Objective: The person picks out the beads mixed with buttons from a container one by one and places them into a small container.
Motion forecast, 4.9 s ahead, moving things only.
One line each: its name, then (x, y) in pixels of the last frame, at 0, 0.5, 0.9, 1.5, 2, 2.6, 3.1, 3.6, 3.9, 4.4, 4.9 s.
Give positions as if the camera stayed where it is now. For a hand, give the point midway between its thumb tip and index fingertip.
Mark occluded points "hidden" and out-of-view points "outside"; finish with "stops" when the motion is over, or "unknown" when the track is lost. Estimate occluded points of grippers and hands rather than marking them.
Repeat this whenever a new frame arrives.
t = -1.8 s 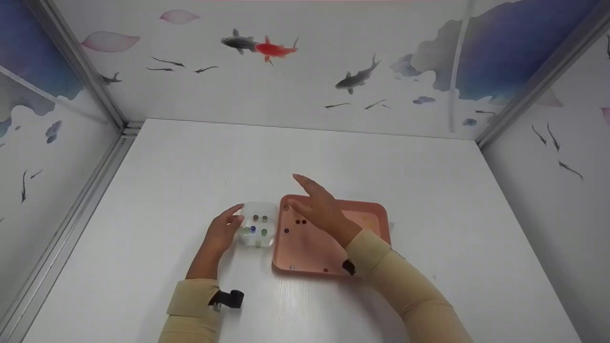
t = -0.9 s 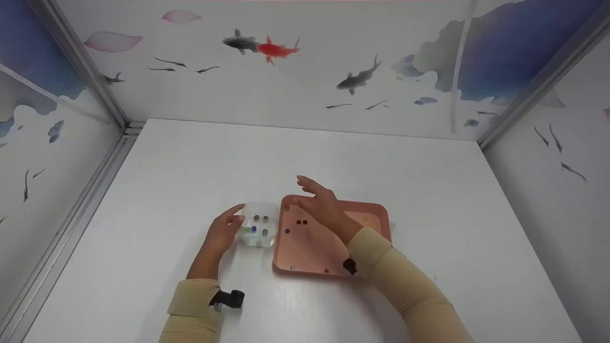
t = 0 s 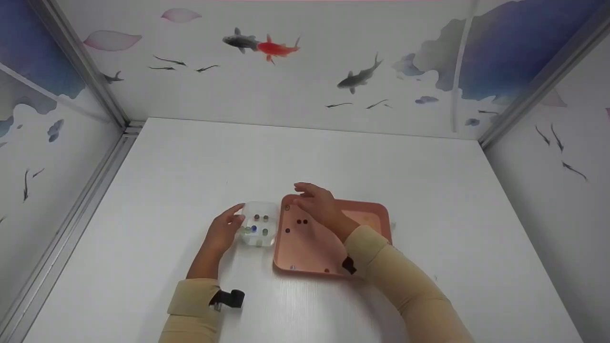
right hand: (298, 194) (297, 198) (295, 201) (294, 203) (291, 207) stops

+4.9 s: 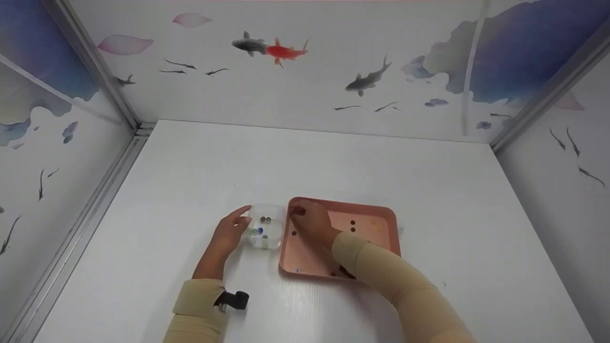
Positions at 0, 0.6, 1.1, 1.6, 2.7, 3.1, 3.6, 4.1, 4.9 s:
small greenish glass bead: hidden hidden (297, 207) (300, 199) (296, 193) (292, 194) (284, 198) (280, 201) (274, 207)
right hand: (296, 211) (299, 209) (302, 203) (306, 194) (301, 188) (298, 189) (290, 194) (285, 197) (278, 204)

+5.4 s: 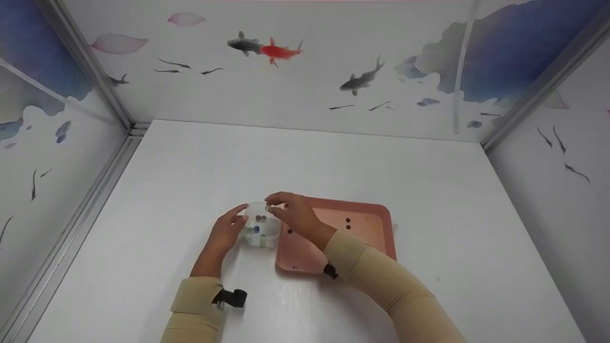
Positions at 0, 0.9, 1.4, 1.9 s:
small greenish glass bead: (267, 209) (266, 213) (269, 227) (269, 227)

